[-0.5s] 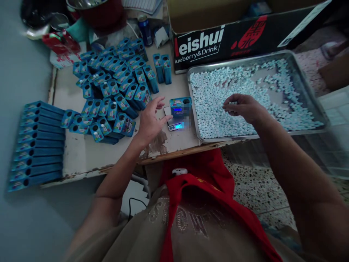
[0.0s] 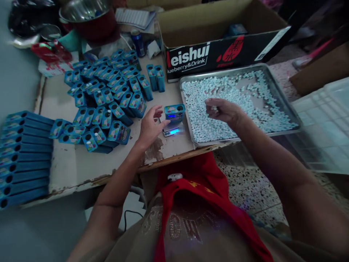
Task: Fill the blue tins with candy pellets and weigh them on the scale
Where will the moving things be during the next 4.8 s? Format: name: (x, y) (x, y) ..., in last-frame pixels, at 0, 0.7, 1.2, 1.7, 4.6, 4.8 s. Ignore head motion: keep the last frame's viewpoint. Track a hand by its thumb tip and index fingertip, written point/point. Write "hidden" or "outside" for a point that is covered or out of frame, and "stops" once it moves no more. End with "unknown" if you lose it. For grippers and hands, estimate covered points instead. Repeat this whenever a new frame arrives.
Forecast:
blue candy tin: (174, 113) (174, 113) (174, 113) (175, 112) (36, 110) (36, 110)
blue candy tin: (118, 132) (118, 132) (118, 132) (118, 132) (123, 133) (159, 121)
handful of candy pellets: (213, 111) (199, 104) (198, 104) (226, 104) (225, 107) (225, 103)
left hand: (168, 122)/(163, 107) (164, 122)/(156, 109) (165, 119)/(160, 106) (170, 110)/(168, 110) (129, 136)/(131, 136) (155, 128)/(156, 123)
right hand: (203, 105)/(208, 105) (188, 100)/(188, 100) (187, 100)/(188, 99) (219, 93)/(221, 94) (221, 96)/(222, 98) (220, 100)/(220, 96)

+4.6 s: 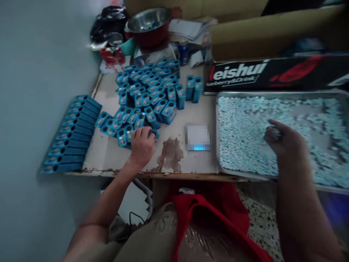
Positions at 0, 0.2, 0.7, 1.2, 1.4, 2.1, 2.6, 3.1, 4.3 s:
blue candy tin: (152, 134) (189, 132) (207, 128) (206, 128) (206, 128) (206, 128) (221, 126) (247, 122) (206, 128)
handful of candy pellets: (273, 133) (274, 129) (252, 135) (251, 136) (249, 135) (226, 119) hidden hidden hidden
left hand: (156, 138)/(158, 138) (183, 137)/(186, 133) (199, 133)/(203, 116) (178, 126)/(177, 117) (179, 129)/(177, 114) (192, 136)/(189, 120) (216, 127)/(222, 121) (235, 120)/(246, 118) (192, 126)/(182, 114)
right hand: (270, 119)/(272, 122) (268, 123)/(269, 120) (242, 126)/(245, 125) (241, 128)/(246, 125) (240, 130)/(240, 126) (216, 121)/(221, 114) (240, 122)/(243, 120) unknown

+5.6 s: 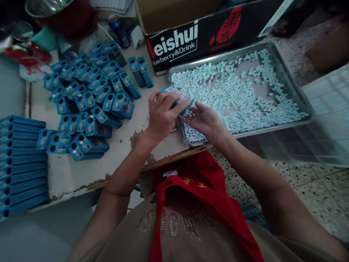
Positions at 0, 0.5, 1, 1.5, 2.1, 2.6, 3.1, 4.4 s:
blue candy tin: (179, 101) (157, 113) stops
handful of candy pellets: (189, 114) (191, 114) (189, 111) (188, 109) (191, 107) (202, 105) (210, 103) hidden
left hand: (182, 105)/(187, 102) (162, 117)/(152, 109) (150, 120)/(140, 109) (142, 121)/(133, 111) (154, 121)/(140, 109) (152, 121)/(140, 110) (145, 119)/(133, 108) (156, 120)/(146, 108)
right hand: (194, 100)/(192, 104) (185, 110)/(188, 106) (182, 106)/(183, 101) (180, 101)/(182, 101) (181, 96)/(184, 99) (159, 117)/(156, 108) (199, 95)/(208, 96) (159, 105)/(159, 102)

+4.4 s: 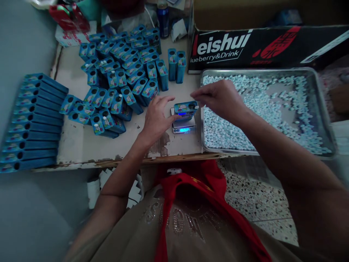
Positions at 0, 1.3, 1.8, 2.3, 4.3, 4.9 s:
blue candy tin: (185, 108) (138, 60) (44, 73) (54, 84) (48, 73) (48, 73)
blue candy tin: (149, 91) (149, 91) (149, 91) (155, 100) (187, 111) (187, 111)
left hand: (184, 114)/(176, 99) (142, 77)/(142, 57) (47, 54)/(55, 67) (59, 79)/(53, 73) (89, 106)/(87, 107) (142, 112)/(134, 104)

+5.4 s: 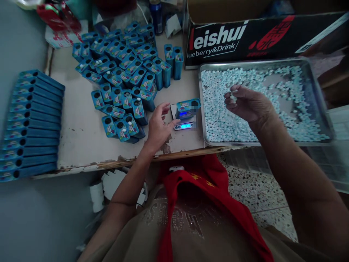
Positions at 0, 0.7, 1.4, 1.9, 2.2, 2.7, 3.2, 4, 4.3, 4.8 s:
blue candy tin: (188, 108) (188, 108) (188, 108) (188, 108) (188, 108) (188, 108) (187, 106) (201, 89) (195, 94) (201, 96)
handful of candy pellets: (232, 99) (228, 91) (201, 92) (206, 91) (240, 109) (216, 98) (222, 91) hidden hidden hidden
left hand: (180, 119)/(170, 104) (183, 114)/(172, 98) (175, 117)/(172, 106) (175, 117)/(173, 106) (177, 113)/(174, 101) (182, 113)/(176, 97) (186, 115)/(180, 102) (201, 94)/(198, 83) (193, 98)/(196, 89) (196, 98)/(199, 93)
right hand: (230, 96)/(232, 92) (223, 91)/(217, 88) (190, 103)/(193, 100) (202, 94)/(205, 90) (236, 106)/(239, 97) (210, 100)/(214, 98) (213, 92)/(214, 89) (227, 94)/(222, 94) (221, 94)/(220, 93) (214, 94)/(210, 94)

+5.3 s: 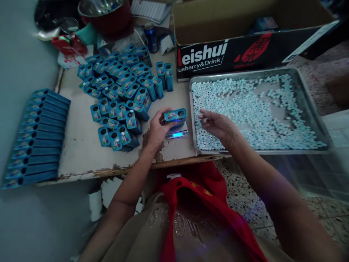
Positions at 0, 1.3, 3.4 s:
blue candy tin: (174, 116) (167, 121) (59, 92)
blue candy tin: (131, 119) (131, 119) (159, 124)
left hand: (178, 123)/(170, 110) (157, 126)/(148, 112) (74, 84)/(54, 74)
right hand: (202, 113)/(204, 111) (180, 107)/(181, 100) (171, 125)/(169, 128)

